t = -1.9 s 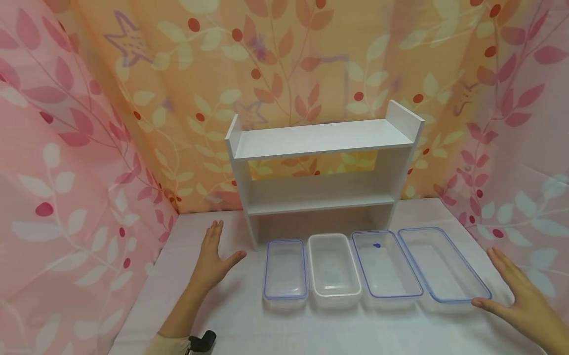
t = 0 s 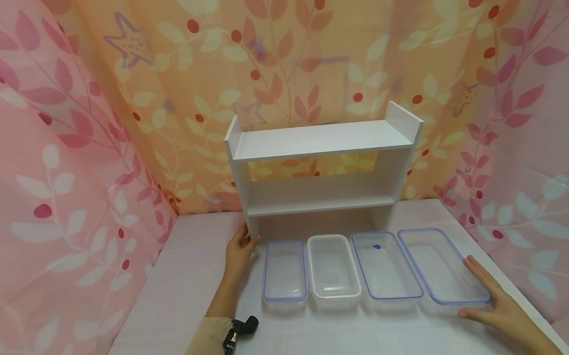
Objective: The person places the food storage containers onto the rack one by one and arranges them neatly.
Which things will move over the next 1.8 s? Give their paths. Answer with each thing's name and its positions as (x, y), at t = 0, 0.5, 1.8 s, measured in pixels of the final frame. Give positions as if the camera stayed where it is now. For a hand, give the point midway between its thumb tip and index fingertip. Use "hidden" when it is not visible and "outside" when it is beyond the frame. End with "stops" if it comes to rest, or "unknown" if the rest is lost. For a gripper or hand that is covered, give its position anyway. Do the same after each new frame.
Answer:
large clear container with blue-rimmed lid: (442, 269) (442, 269) (450, 261)

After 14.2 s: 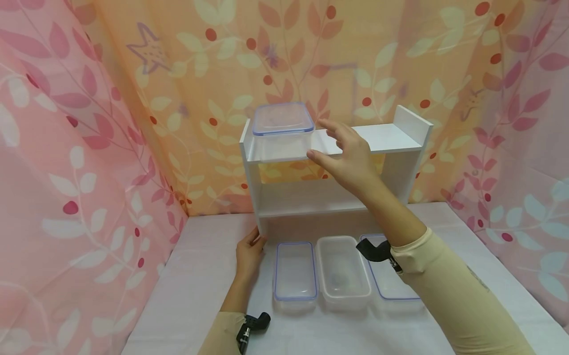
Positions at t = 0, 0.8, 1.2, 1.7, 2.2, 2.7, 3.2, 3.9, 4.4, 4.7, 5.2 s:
right hand: (312, 137) (336, 160) (347, 174) (358, 191) (371, 207) (380, 221) (389, 231) (402, 245) (404, 252) (404, 256) (402, 266)

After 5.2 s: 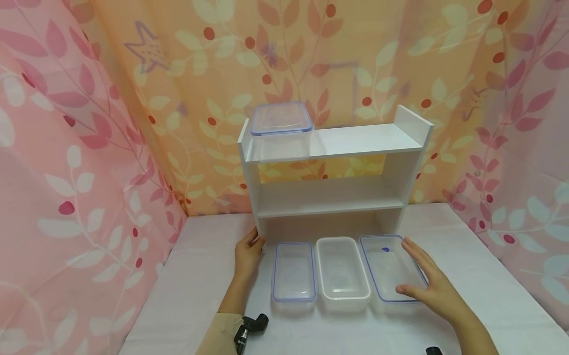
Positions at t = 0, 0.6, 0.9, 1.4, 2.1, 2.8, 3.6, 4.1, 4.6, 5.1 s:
clear lidded container with blue vent: (395, 271) (395, 271) (395, 271) (395, 271) (395, 271) (397, 268) (400, 263) (402, 256) (407, 249) (408, 241)
right hand: (401, 268) (403, 279) (405, 282) (406, 286) (406, 289) (409, 284) (414, 280) (415, 273) (422, 266) (426, 257)

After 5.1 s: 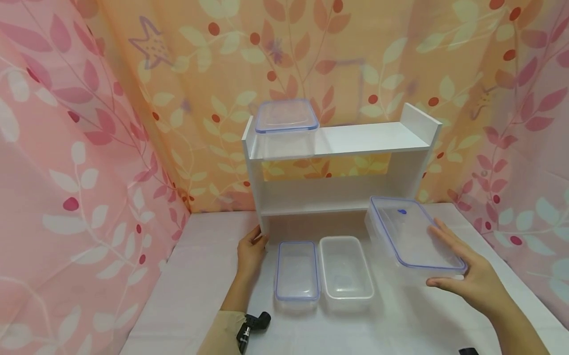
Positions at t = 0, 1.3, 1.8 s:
clear lidded container with blue vent: (414, 242) (424, 206) (427, 188)
right hand: (432, 258) (450, 223) (453, 202)

